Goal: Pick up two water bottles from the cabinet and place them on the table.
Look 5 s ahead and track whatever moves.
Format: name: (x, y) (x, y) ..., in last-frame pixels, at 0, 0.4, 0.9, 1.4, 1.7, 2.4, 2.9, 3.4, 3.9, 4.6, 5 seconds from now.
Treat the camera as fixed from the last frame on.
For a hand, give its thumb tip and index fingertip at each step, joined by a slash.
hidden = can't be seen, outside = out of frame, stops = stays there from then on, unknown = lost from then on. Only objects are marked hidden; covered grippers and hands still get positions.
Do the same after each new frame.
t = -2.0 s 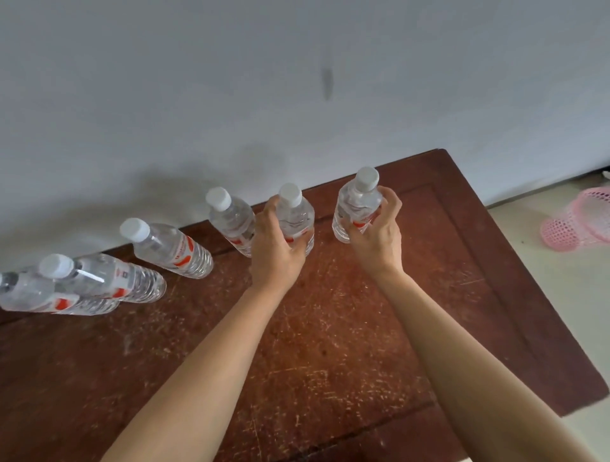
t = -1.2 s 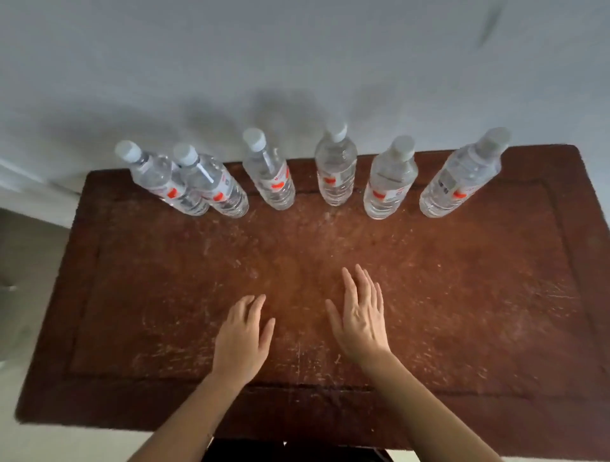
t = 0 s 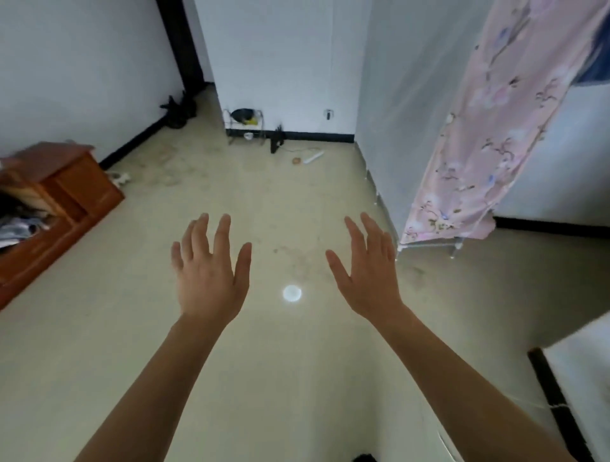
left hand: (244, 246)/(221, 223) (161, 175)/(133, 161) (51, 166)/(18, 159) outside outside outside outside outside outside outside outside
right hand: (331, 251)/(349, 221) (225, 171)/(230, 150) (111, 154)/(112, 135) (40, 137)/(41, 120) (24, 129)/(25, 115) outside outside outside outside outside outside

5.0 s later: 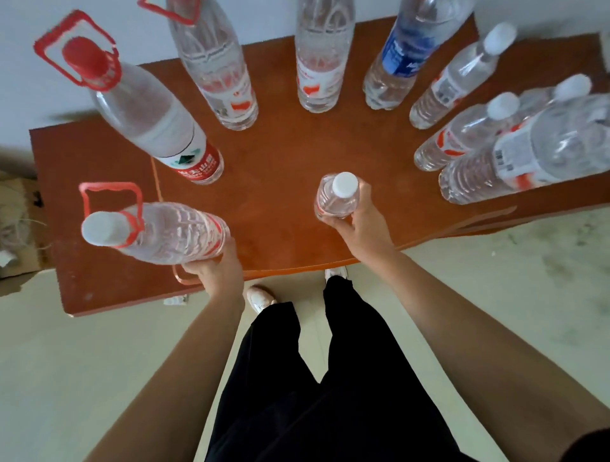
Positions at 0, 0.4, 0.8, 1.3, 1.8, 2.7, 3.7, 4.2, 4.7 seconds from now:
small clear water bottle with white cap and red-white label: (336, 197) (418, 215) (438, 223) (404, 190) (162, 148) hidden hidden hidden hidden
small clear water bottle with white cap and red-white label: (464, 133) (464, 133) (460, 130) (308, 178) (100, 341) hidden hidden hidden hidden
left hand: (232, 235)/(200, 255) (406, 166)/(376, 136) (471, 158)/(460, 112) (327, 188)/(298, 173) (111, 331)/(26, 369) unknown
right hand: (321, 216)/(348, 180) (399, 231)/(435, 207) (419, 235)/(455, 213) (383, 210)/(416, 178) (172, 204)/(152, 109) unknown

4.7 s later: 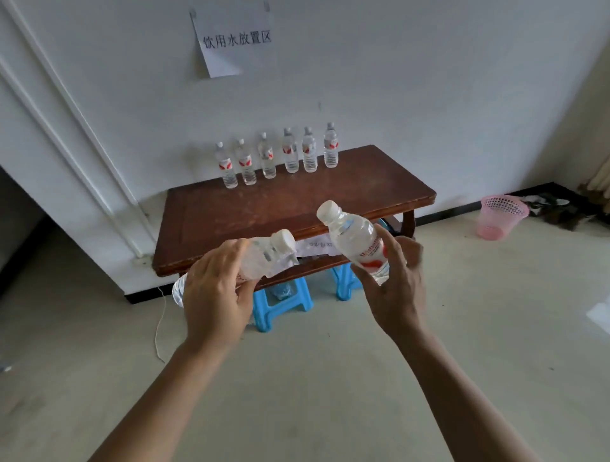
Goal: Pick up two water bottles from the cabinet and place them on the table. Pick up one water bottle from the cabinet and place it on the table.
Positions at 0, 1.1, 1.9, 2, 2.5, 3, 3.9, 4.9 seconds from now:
small clear water bottle with white cap and red-white label: (358, 243) (248, 157) (239, 171) (240, 173) (234, 171) (234, 172) hidden hidden
small clear water bottle with white cap and red-white label: (243, 265) (198, 169) (203, 170) (201, 173) (203, 173) (202, 174) hidden hidden
left hand: (250, 278)/(241, 242) (208, 172)/(192, 165) (210, 174)/(199, 167) (208, 177)/(196, 170) (208, 178)/(194, 170) (195, 216)/(185, 220) unknown
right hand: (354, 271)/(377, 228) (243, 167)/(256, 153) (232, 178)/(250, 169) (233, 180)/(251, 172) (229, 178)/(244, 170) (221, 207)/(223, 199) outside unknown

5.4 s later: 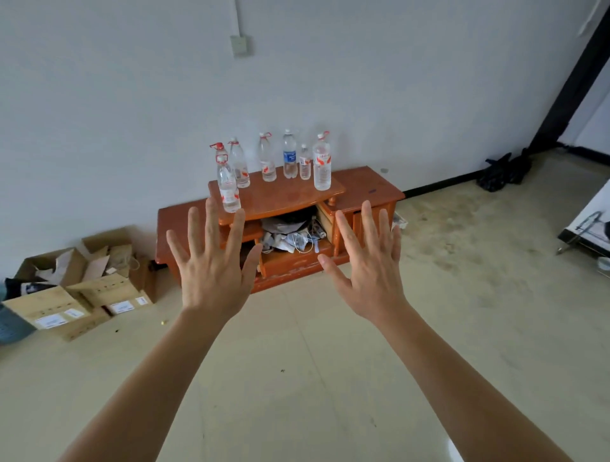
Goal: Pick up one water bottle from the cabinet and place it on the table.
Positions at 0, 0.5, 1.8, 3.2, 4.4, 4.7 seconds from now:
large clear water bottle with white cap and red handle: (322, 163) (322, 163) (322, 163) (331, 164) (307, 185) (308, 183)
left hand: (257, 245)/(237, 213) (297, 182)/(283, 165) (302, 151)/(291, 137) (323, 177)/(315, 172) (298, 193)/(292, 179) (300, 188)/(294, 178)
right hand: (323, 255)/(342, 212) (336, 183)/(351, 159) (319, 136)/(332, 124) (339, 149)/(341, 150) (317, 190)/(309, 175) (322, 187)/(311, 176)

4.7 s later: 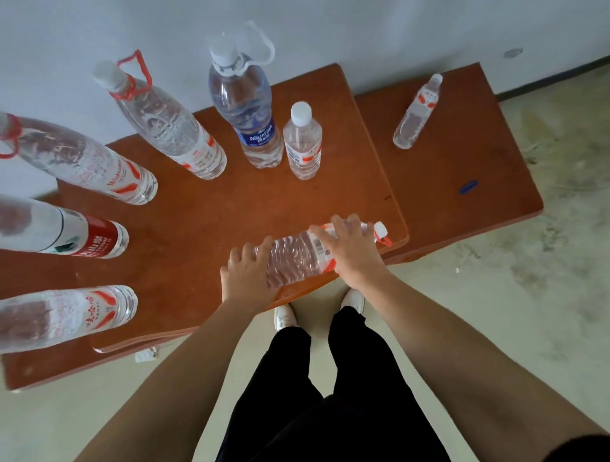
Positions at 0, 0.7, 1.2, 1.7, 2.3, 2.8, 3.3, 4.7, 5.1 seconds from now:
large clear water bottle with white cap and red handle: (307, 254) (207, 326) outside hidden hidden hidden hidden hidden hidden
left hand: (281, 282)/(266, 236) (199, 402)/(134, 369) unknown
right hand: (344, 272)/(317, 228) (256, 319)/(198, 285) unknown

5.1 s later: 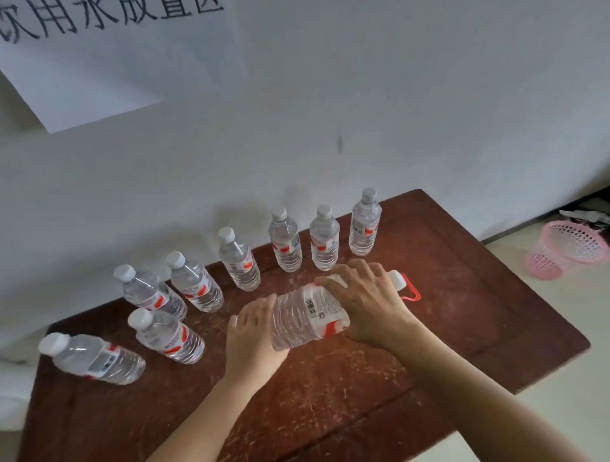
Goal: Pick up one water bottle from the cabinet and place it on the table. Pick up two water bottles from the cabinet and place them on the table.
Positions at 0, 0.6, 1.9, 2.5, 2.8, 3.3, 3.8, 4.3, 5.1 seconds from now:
large clear water bottle with white cap and red handle: (319, 310) (303, 298) (251, 312) (256, 294) (256, 294) hidden hidden hidden hidden
left hand: (292, 347)/(271, 300) (284, 350)/(260, 314) (221, 358)/(222, 335) outside outside unknown
right hand: (342, 334)/(324, 282) (274, 312)/(298, 240) (210, 336)/(242, 270) (207, 445)/(243, 371) outside unknown

